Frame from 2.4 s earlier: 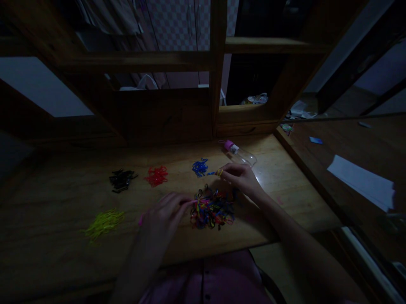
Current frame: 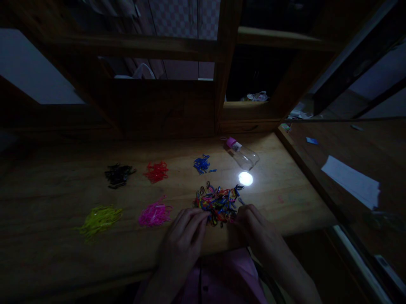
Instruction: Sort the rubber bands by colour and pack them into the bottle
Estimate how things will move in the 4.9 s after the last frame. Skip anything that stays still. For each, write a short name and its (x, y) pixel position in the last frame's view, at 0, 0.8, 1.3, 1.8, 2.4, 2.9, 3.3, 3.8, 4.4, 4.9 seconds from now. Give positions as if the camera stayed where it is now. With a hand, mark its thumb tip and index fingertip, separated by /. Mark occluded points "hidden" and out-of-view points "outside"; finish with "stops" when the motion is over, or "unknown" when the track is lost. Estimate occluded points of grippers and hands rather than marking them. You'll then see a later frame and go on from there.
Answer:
pink rubber band: (233, 220) (222, 209) (213, 209) (160, 215) hidden hidden hidden hidden hidden hidden
left hand: (203, 222)/(211, 216) (183, 236)/(189, 228) (177, 240)/(183, 234) (166, 249)/(171, 241) (207, 218)/(212, 212) (212, 218)/(213, 219) (210, 217)/(213, 216) (211, 219)/(209, 221) (205, 215)/(210, 212) (202, 217)/(206, 214)
right hand: (242, 220)/(238, 224) (229, 210)/(228, 206) (221, 208)/(222, 205) (178, 215)/(172, 215) (250, 211)/(250, 212) (236, 210)/(229, 206) (230, 206)/(224, 205) (231, 208)/(229, 208) (234, 209)/(234, 208) (226, 208)/(221, 210)

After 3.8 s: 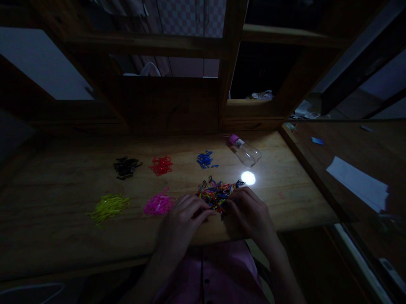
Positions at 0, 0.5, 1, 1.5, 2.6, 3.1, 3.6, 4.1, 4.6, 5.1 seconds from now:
blue rubber band: hidden hidden hidden hidden (245, 186) (242, 183) (242, 180) (236, 182) (218, 202) (201, 159)
left hand: (212, 211)/(210, 213) (207, 207)/(211, 204) (203, 208)/(207, 206) (208, 208)/(212, 208) unknown
right hand: (232, 202)/(229, 201) (235, 202)/(234, 201) (226, 201)/(222, 203) (227, 203)/(228, 198) (253, 189)/(250, 185) (246, 184)/(242, 184) (249, 184)/(246, 182) (240, 183)/(239, 184) (221, 203)/(221, 202) (242, 188)/(238, 189)

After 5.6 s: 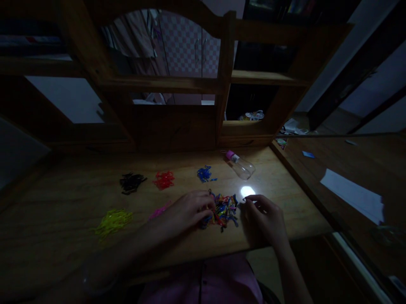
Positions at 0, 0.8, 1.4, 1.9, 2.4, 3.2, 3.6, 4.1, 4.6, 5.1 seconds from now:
blue rubber band: hidden hidden (218, 190) (215, 190) (207, 177) hidden hidden hidden hidden hidden
left hand: (214, 210)/(218, 212) (227, 210)/(226, 208) (219, 191)/(218, 191) (214, 191)/(216, 189) (208, 179)/(212, 173) (223, 206)/(221, 206) (212, 184)/(212, 186) (206, 187)/(207, 184) (206, 218)/(208, 220) (205, 216)/(206, 219)
right hand: (249, 201)/(247, 201) (249, 204)/(245, 201) (253, 202)/(249, 200) (253, 202)/(249, 200) (254, 202)/(250, 201) (254, 205)/(249, 202) (237, 222)/(238, 223) (241, 223)/(239, 217) (242, 222)/(233, 215) (229, 220)/(227, 219)

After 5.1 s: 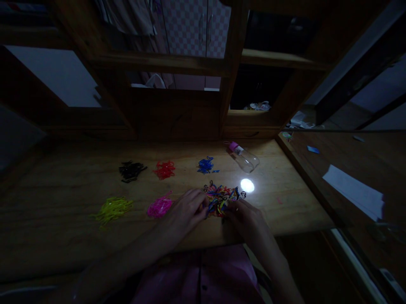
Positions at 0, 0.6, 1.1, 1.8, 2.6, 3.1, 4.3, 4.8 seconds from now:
left hand: (206, 207)/(207, 210) (206, 201)/(209, 201) (207, 200)/(213, 198) (204, 168)/(206, 164) (221, 208)/(223, 208) (225, 208)/(224, 209) (219, 203)/(215, 201) (203, 165)/(203, 163)
right hand: (230, 212)/(228, 210) (232, 214)/(231, 212) (231, 208)/(229, 209) (245, 200)/(243, 201) (233, 212)/(226, 208) (248, 207)/(246, 207) (248, 203)/(249, 205) (246, 200)/(246, 200)

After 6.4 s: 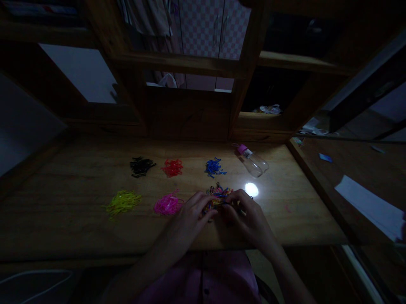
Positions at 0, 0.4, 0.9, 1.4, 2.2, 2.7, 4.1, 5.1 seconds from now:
left hand: (215, 211)/(219, 200) (213, 213)/(219, 204) (213, 207)/(218, 201) (216, 213)/(222, 210) (216, 213)/(223, 210) (219, 216)/(223, 217) (208, 205)/(214, 211) (210, 195)/(210, 203)

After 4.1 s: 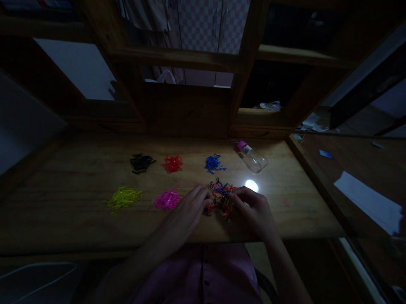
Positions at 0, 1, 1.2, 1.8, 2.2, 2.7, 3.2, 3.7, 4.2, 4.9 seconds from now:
blue rubber band: (229, 194) (231, 196) (233, 196) (231, 197) (236, 194) (223, 171) hidden hidden hidden hidden
yellow rubber band: hidden hidden hidden hidden (224, 202) (215, 197) (207, 199) (123, 192) hidden hidden
left hand: (208, 200)/(213, 205) (210, 190)/(210, 197) (211, 173)/(211, 177) (228, 203)/(228, 200) (223, 201)/(224, 202) (212, 197)/(214, 199) (204, 198)/(205, 199) (118, 198)/(123, 193) (139, 198)/(145, 190) (208, 207)/(216, 206)
right hand: (231, 194)/(232, 199) (232, 198)/(232, 201) (233, 197)/(233, 201) (232, 196)/(232, 201) (234, 196)/(234, 202) (227, 171)/(226, 175) (224, 166)/(221, 164) (229, 194)/(222, 190) (223, 193)/(216, 184) (224, 184)/(222, 184)

